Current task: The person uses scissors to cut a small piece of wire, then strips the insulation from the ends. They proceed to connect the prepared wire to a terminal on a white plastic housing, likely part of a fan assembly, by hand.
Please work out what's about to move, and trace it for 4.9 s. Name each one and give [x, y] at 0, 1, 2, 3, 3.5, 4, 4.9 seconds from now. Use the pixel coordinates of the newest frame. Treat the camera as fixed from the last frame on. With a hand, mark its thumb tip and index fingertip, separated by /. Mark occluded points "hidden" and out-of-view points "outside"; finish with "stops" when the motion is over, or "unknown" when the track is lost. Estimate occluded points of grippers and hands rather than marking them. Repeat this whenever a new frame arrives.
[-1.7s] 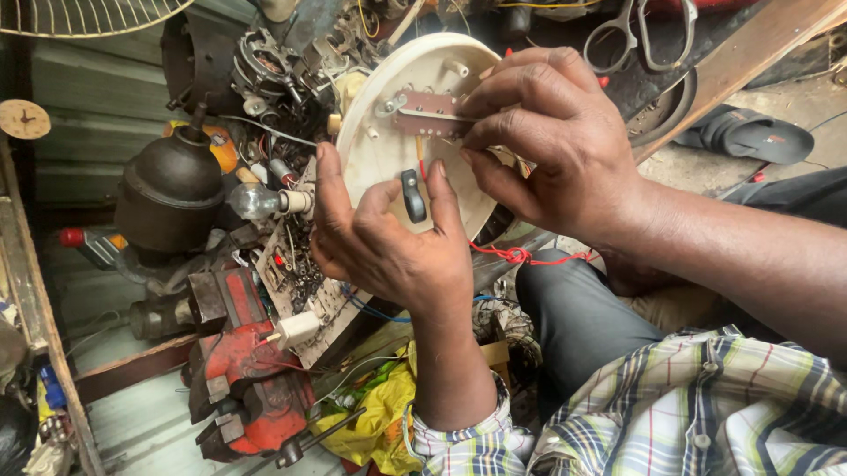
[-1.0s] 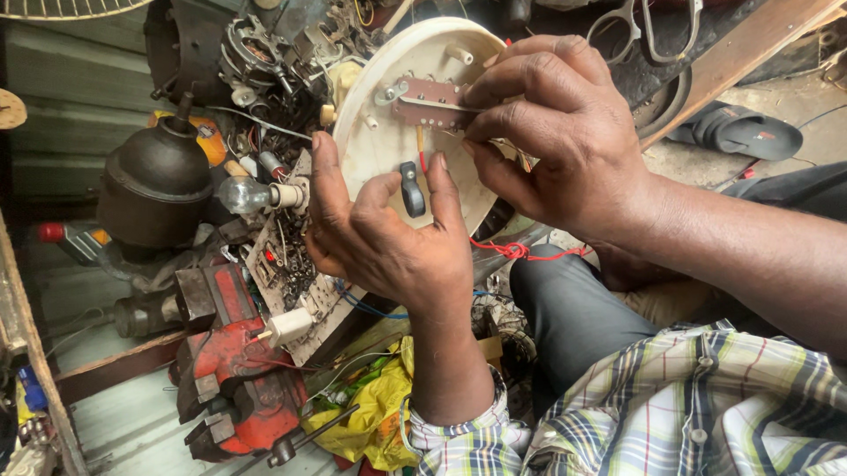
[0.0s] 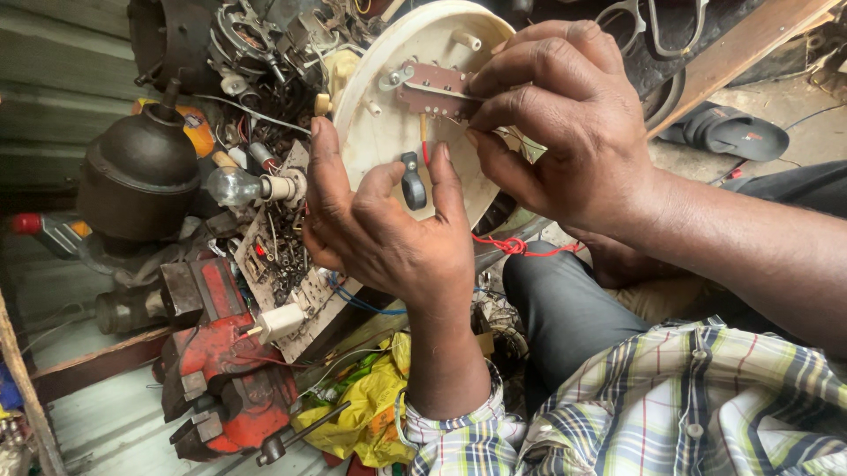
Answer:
left hand: [438, 143]/[393, 167] [442, 139]/[393, 162] [443, 139]/[396, 158] [449, 138]/[421, 125] [447, 108]/[420, 95] [447, 110]/[441, 112] [446, 120]/[433, 100]
right hand: [486, 134]/[489, 122] [490, 133]/[489, 128] [496, 121]/[484, 111] [486, 117]/[481, 110] [482, 121]/[482, 112] [504, 119]/[491, 109] [486, 132]/[479, 112]

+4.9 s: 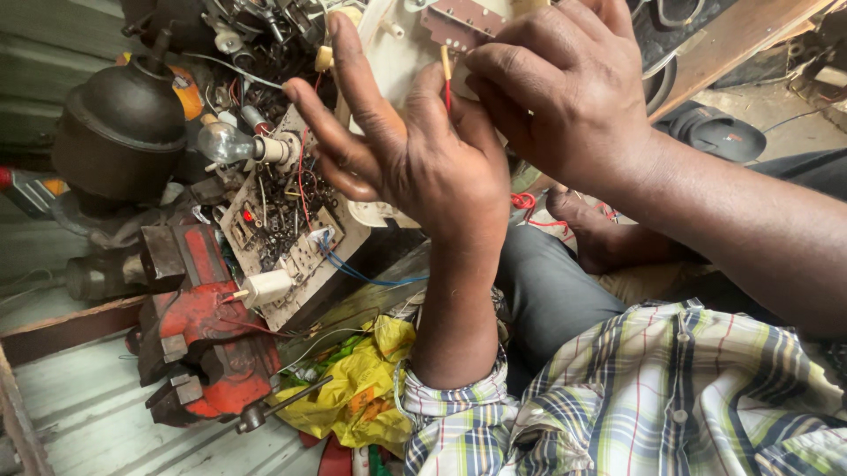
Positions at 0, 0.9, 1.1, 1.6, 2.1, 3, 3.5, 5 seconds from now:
white plastic fan base housing: [404, 69] [395, 64] [394, 63] [398, 72] [405, 69] [409, 59] [423, 33] [369, 53]
knotted red wire: [523, 201] [514, 202] [516, 207] [514, 208] [516, 210] [519, 204] [516, 212] [499, 228]
left hand: [455, 79]/[443, 58] [455, 74]/[440, 58] [447, 78]/[425, 61] [433, 76]/[433, 56] [445, 61]/[443, 61] [448, 60]/[442, 55] [471, 79]/[445, 64] [443, 86]/[445, 86]
right hand: [494, 96]/[489, 72] [489, 79]/[485, 56] [497, 73]/[491, 49] [499, 71]/[495, 46] [500, 72]/[503, 51] [488, 89]/[497, 59] [491, 68]/[519, 10] [445, 66]/[398, 59]

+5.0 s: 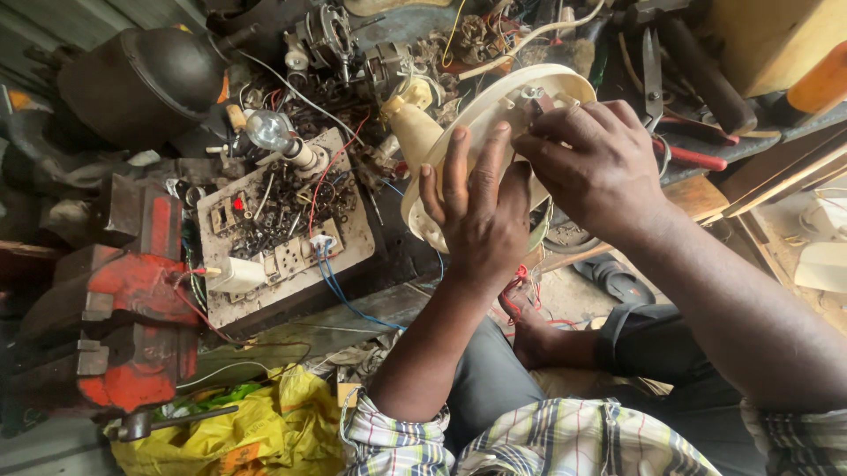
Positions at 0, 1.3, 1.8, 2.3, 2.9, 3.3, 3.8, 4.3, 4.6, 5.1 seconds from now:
white plastic fan base housing: [492, 132] [486, 130] [484, 131] [484, 131] [490, 129] [496, 126] [501, 117] [497, 121] stops
knotted red wire: [521, 272] [496, 308] [492, 312] [489, 315] [500, 306] [504, 304] [518, 266] [514, 262] stops
left hand: [524, 171]/[518, 173] [515, 173]/[514, 163] [514, 170]/[509, 165] [520, 166]/[507, 153] [532, 162]/[521, 155] [541, 162]/[532, 158] [547, 172]/[524, 143] [534, 139]/[527, 125] stops
right hand: [535, 160]/[519, 142] [530, 157]/[510, 142] [537, 143]/[538, 141] [538, 149]/[537, 142] [544, 146]/[537, 135] [541, 149]/[538, 131] [553, 131]/[541, 128] [550, 134]/[539, 134] [547, 136]/[541, 136] [545, 143]/[544, 143]

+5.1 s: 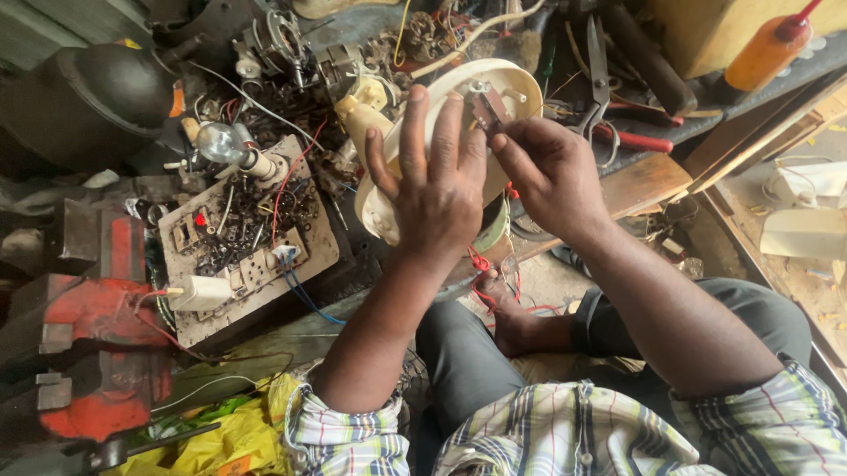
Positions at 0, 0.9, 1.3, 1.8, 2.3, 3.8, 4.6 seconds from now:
white plastic fan base housing: [453, 130] [458, 143] [460, 146] [453, 148] [447, 148] [440, 160] [444, 157]
knotted red wire: [479, 262] [496, 264] [501, 263] [494, 267] [490, 268] [505, 267] [508, 263]
left hand: [483, 138]/[476, 129] [472, 143]/[466, 139] [469, 152]/[461, 146] [464, 147]/[456, 151] [461, 148]/[453, 147] [499, 195]/[465, 152] [535, 216]/[470, 144]
right hand: [498, 144]/[497, 143] [512, 161]/[500, 143] [507, 165]/[499, 149] [494, 176]/[489, 147] [489, 196]/[476, 163] [483, 199]/[488, 172] [490, 202]/[486, 173]

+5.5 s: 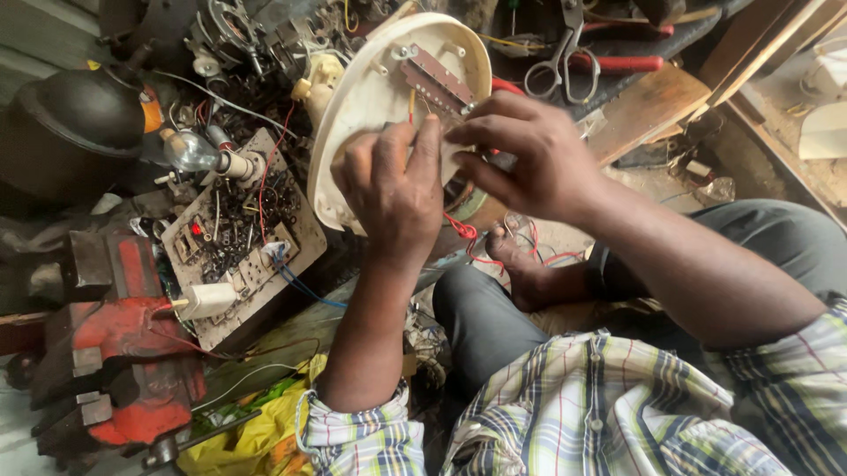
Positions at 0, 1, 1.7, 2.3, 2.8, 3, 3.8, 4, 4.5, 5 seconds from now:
white plastic fan base housing: [390, 108] [383, 102] [387, 102] [386, 97] [392, 88] [389, 88] [387, 85] [388, 84] [386, 85] [381, 90]
knotted red wire: [466, 230] [460, 225] [462, 227] [454, 233] [459, 230] [460, 230] [455, 232] [456, 231] [457, 230] [449, 236]
left hand: [436, 136]/[434, 115] [424, 141]/[424, 126] [424, 132]/[416, 120] [419, 128]/[415, 128] [437, 122]/[427, 120] [437, 127]/[429, 122] [439, 127]/[429, 121] [441, 127]/[431, 121] [441, 128]/[430, 125] [436, 135]/[425, 128]
right hand: [462, 156]/[453, 137] [459, 119]/[417, 98] [435, 122]/[430, 106] [432, 111]/[430, 103] [442, 104]/[448, 90] [447, 102]/[453, 88] [458, 107]/[436, 87] [456, 110]/[434, 83] [435, 102]/[442, 79] [455, 105]/[430, 93]

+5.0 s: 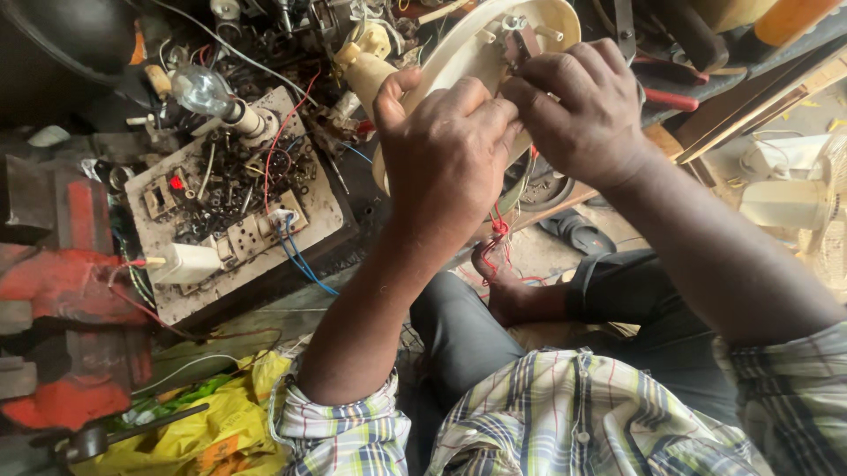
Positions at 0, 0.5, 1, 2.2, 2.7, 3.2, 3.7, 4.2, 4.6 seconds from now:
white plastic fan base housing: [470, 73] [466, 76] [467, 73] [472, 76] [476, 82] [485, 78] [491, 85] [496, 97] [489, 103]
left hand: [518, 125]/[513, 116] [506, 124]/[506, 131] [507, 126]/[504, 128] [510, 130]/[504, 133] [498, 126]/[492, 142] [505, 140]/[499, 135] [495, 107]/[491, 85] [462, 107]/[457, 69] [425, 103]/[442, 74]
right hand: [527, 105]/[510, 88] [533, 111]/[506, 101] [541, 96]/[518, 86] [534, 90]/[547, 85] [531, 94]/[545, 79] [536, 101]/[554, 84] [528, 97]/[535, 75] [524, 70]/[543, 62] [527, 72]/[542, 76]

